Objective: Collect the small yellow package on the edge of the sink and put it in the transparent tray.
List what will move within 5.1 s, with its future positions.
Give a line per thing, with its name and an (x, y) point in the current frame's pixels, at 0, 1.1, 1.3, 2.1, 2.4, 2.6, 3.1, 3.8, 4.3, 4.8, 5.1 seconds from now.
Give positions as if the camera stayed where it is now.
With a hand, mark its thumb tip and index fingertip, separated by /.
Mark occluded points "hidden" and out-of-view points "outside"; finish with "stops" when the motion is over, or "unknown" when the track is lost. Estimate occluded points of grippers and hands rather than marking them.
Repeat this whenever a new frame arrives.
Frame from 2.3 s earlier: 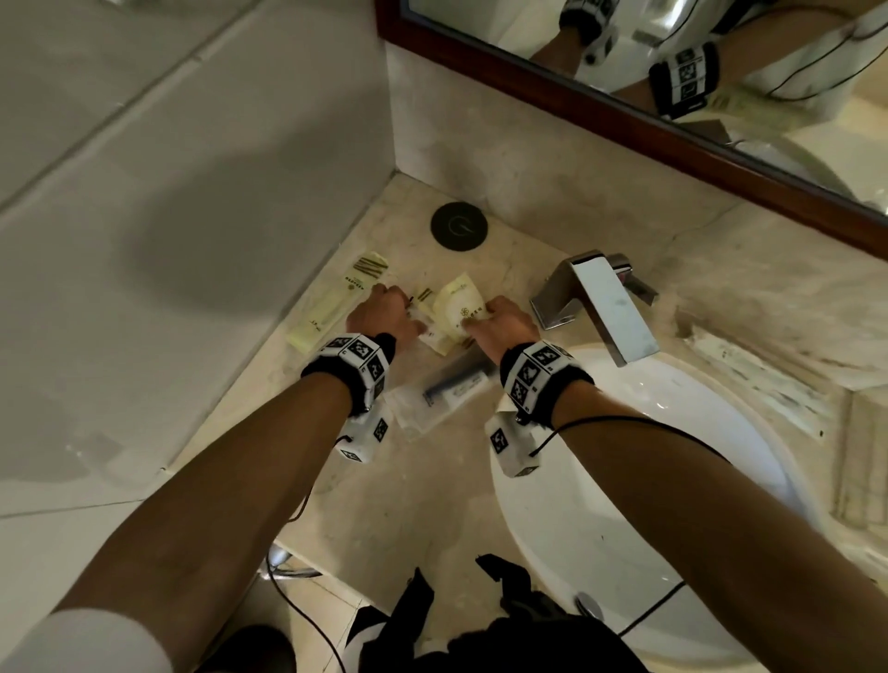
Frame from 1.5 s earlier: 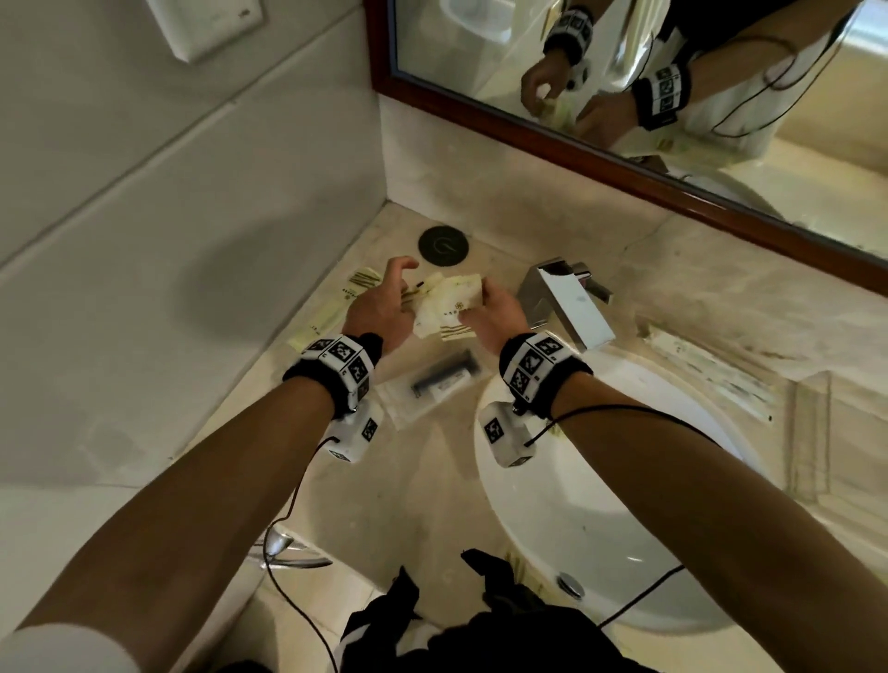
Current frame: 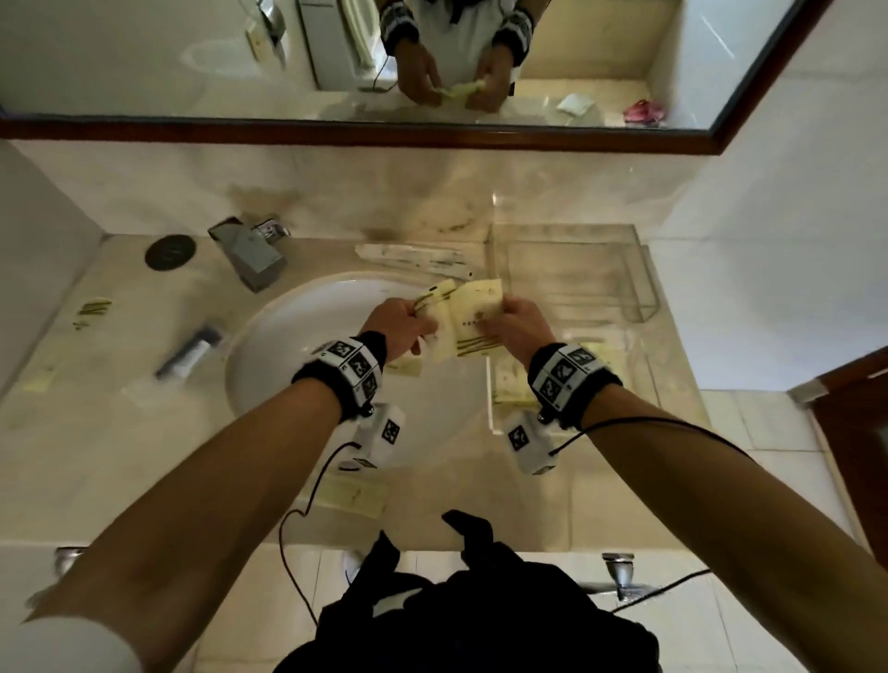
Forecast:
small yellow sachet: (476, 316) (514, 368) stops
small yellow sachet: (437, 318) (468, 340) (471, 335) (572, 357) (564, 366) (561, 365) (553, 365) stops
left hand: (436, 324)/(432, 333) (458, 344)/(456, 352) (463, 338)/(460, 346) (540, 367)/(540, 349) (525, 390)/(535, 362) (519, 390)/(530, 360) (523, 389)/(531, 349) (454, 327)/(437, 297) (291, 334)/(272, 312) (187, 361)/(164, 340) (134, 345)/(112, 327)
right hand: (478, 327)/(473, 311) (524, 357)/(524, 360) (534, 350)/(535, 360) (595, 365)/(585, 363) (580, 372)/(575, 361) (574, 370)/(576, 346) (567, 374)/(568, 353) (512, 329)/(514, 313) (344, 326)/(352, 306) (230, 346)/(241, 329) (194, 344)/(206, 327)

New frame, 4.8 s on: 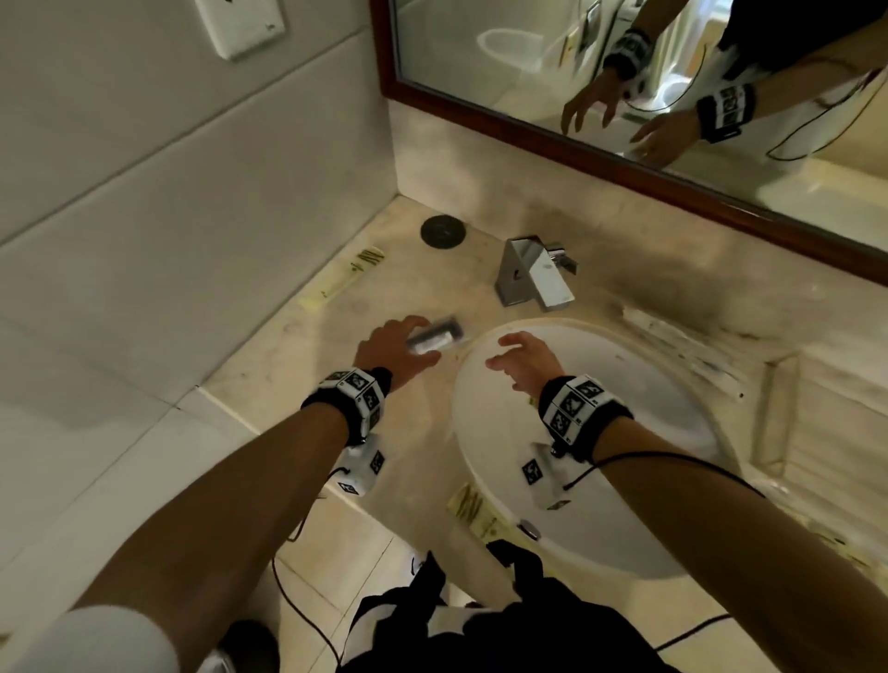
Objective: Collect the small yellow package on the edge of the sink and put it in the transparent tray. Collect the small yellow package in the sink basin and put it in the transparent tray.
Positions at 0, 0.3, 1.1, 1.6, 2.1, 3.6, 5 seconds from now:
long yellow packet: (341, 278) (341, 278) (341, 278) (368, 276) (425, 335) (502, 398) (666, 445)
long yellow packet: hidden hidden hidden hidden hidden (578, 418) (834, 514)
left hand: (440, 355)/(426, 323) (404, 317)/(390, 290) (351, 292)/(341, 277) (363, 282)/(360, 289) (428, 333)/(425, 330) (511, 390)/(506, 387) (683, 451)/(676, 450)
right hand: (485, 363)/(495, 346) (451, 341)/(461, 327) (413, 294)/(426, 283) (431, 298)/(443, 288) (487, 341)/(492, 328) (575, 421)/(581, 429) (753, 478)/(772, 487)

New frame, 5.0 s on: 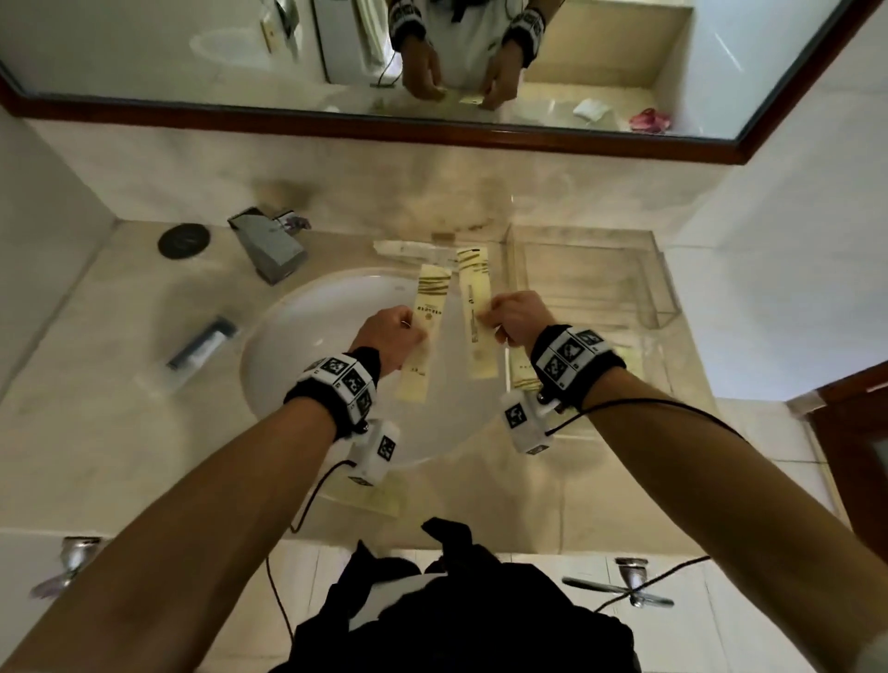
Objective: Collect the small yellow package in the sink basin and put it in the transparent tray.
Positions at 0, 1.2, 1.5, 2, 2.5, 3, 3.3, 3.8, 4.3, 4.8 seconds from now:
long yellow packet: (423, 333) (507, 364) (528, 357) (574, 386) (578, 409) (568, 417) stops
long yellow packet: (479, 312) (607, 421) (609, 426) (609, 426) (609, 426) hidden hidden hidden hidden hidden
left hand: (424, 329)/(424, 331) (509, 361)/(502, 361) (532, 353)/(526, 353) (569, 390)/(570, 376) (541, 398)/(551, 395) (533, 395)/(542, 386) (533, 396)/(533, 359) (468, 309)/(449, 283) (393, 281)/(376, 259) (387, 269)/(372, 251)
right hand: (482, 324)/(487, 323) (591, 399)/(568, 402) (583, 399)/(577, 393) (608, 378)/(610, 372) (615, 402)/(617, 404) (610, 408)/(614, 408) (613, 407)/(617, 408) (525, 333)/(530, 313) (453, 300)/(463, 276) (448, 278)/(456, 245)

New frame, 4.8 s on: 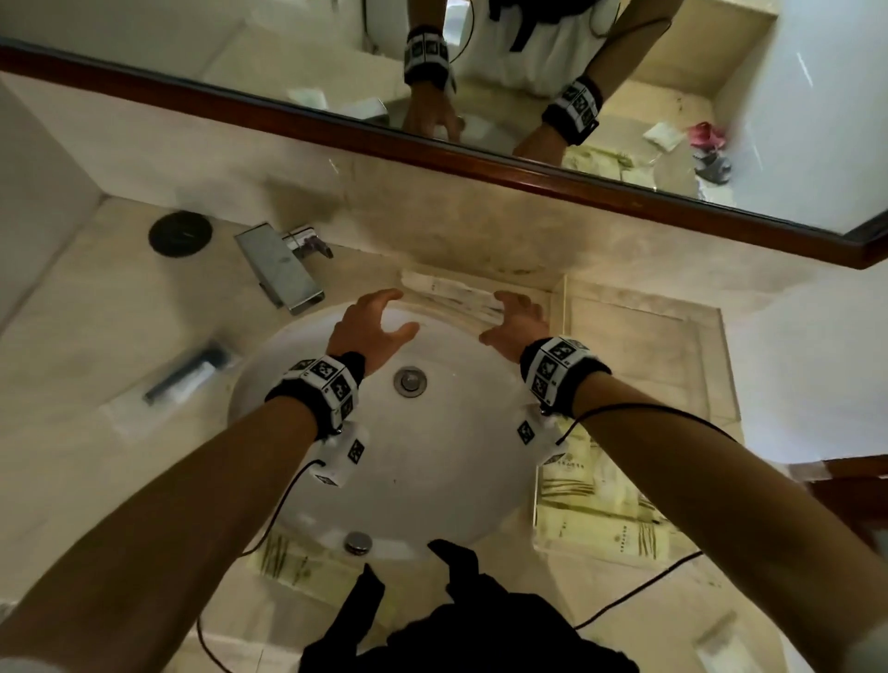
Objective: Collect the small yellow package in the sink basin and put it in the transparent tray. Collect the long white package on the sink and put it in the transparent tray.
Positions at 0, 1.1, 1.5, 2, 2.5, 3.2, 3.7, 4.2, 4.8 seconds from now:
long white packet: (458, 298) (458, 298) (456, 306) (444, 306) (508, 351) (630, 507) (601, 537) (608, 544) (617, 544)
long white packet: (462, 287) (462, 287) (454, 293) (424, 309) (485, 362) (563, 433) (557, 426) (602, 428) (641, 448)
left hand: (416, 322)/(400, 292) (413, 326)/(404, 303) (409, 324)/(398, 302) (442, 316)/(429, 328) (484, 351)/(482, 362) (564, 410)/(561, 421) (559, 408)/(553, 416) (601, 410)/(592, 416) (645, 432)/(630, 417)
right hand: (484, 335)/(497, 293) (485, 312)/(492, 302) (487, 315)/(487, 304) (468, 353)/(472, 356) (506, 385)/(503, 393) (663, 515)/(653, 511) (646, 540)/(632, 540) (656, 541)/(652, 542) (649, 483)/(634, 461)

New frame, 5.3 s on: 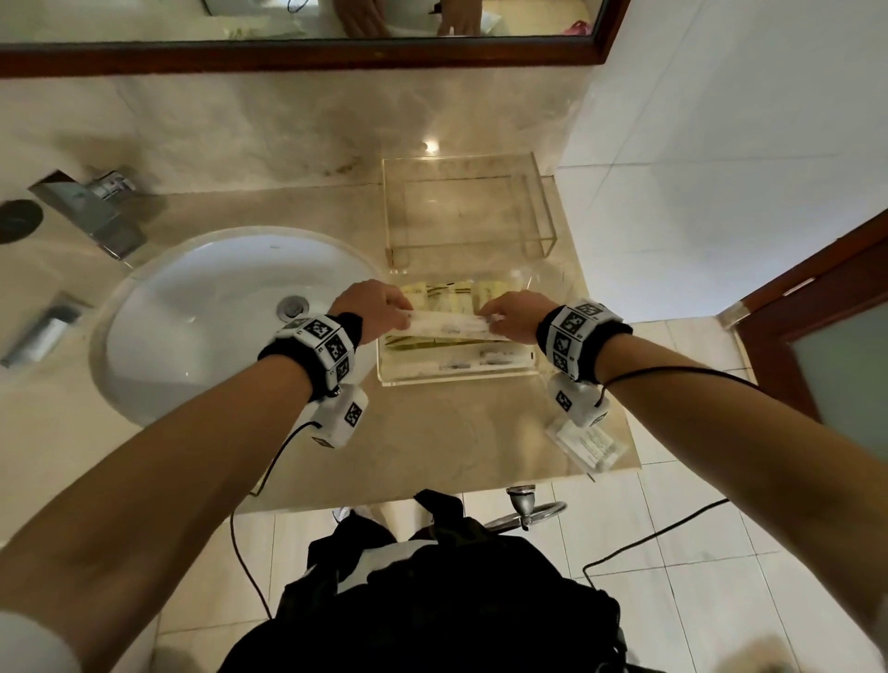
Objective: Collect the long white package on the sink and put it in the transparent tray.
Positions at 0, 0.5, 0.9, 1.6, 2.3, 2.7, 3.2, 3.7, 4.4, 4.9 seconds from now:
wide long yellow packet: (239, 464) (239, 464) (239, 464) (239, 464) (239, 464) (239, 464) (238, 437) (208, 416) (132, 355) (174, 352)
left hand: (409, 321)/(411, 312) (409, 331)/(432, 318) (409, 349)/(433, 323) (406, 349)/(419, 311) (189, 391)/(185, 347) (168, 467)/(177, 425) (172, 438)/(178, 428) (139, 413)/(145, 412) (37, 382)/(15, 350) (62, 346)/(61, 322)
right hand: (495, 320)/(480, 312) (498, 321)/(488, 314) (481, 348)/(480, 327) (482, 346)/(477, 308) (261, 374)/(261, 320) (217, 436)/(228, 401) (232, 441)/(238, 421) (203, 406)/(202, 405) (145, 354)/(142, 355) (182, 350)/(179, 352)

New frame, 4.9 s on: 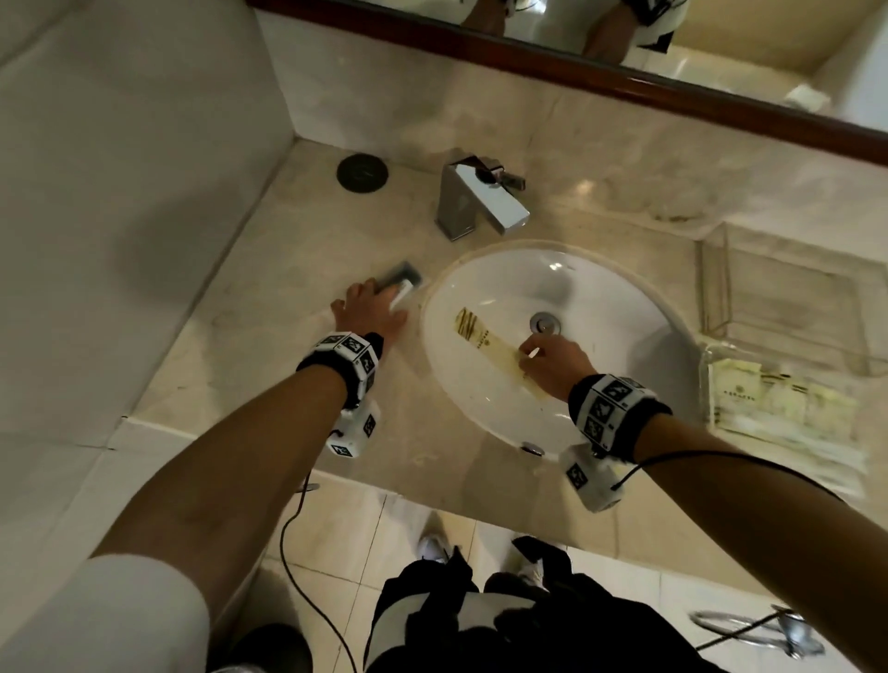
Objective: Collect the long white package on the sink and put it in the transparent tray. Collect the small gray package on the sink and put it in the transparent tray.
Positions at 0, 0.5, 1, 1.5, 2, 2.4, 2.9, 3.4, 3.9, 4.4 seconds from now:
wide long yellow packet: (499, 351) (501, 353) (532, 349) (693, 366) (854, 417) (845, 423) (845, 423) (859, 410) stops
small gray translucent package: (390, 290) (406, 299) (444, 307) (591, 314) (734, 340) (759, 360) (773, 358) (828, 396) (846, 431) (850, 446)
left hand: (404, 310)/(397, 284) (400, 310)/(397, 297) (446, 324)/(434, 326) (592, 335)/(578, 332) (734, 364)/(716, 357) (755, 381)/(747, 375) (767, 376)/(759, 365) (818, 412)/(824, 401) (832, 437)/(834, 401) (842, 462)/(844, 403)
right hand: (524, 357)/(515, 356) (528, 361)/(519, 358) (570, 352)/(552, 349) (711, 363)/(691, 363) (851, 400)/(828, 396) (828, 405)/(808, 402) (832, 410)/(814, 403) (861, 409)/(848, 380) outside/(880, 395) (868, 422)/(856, 383)

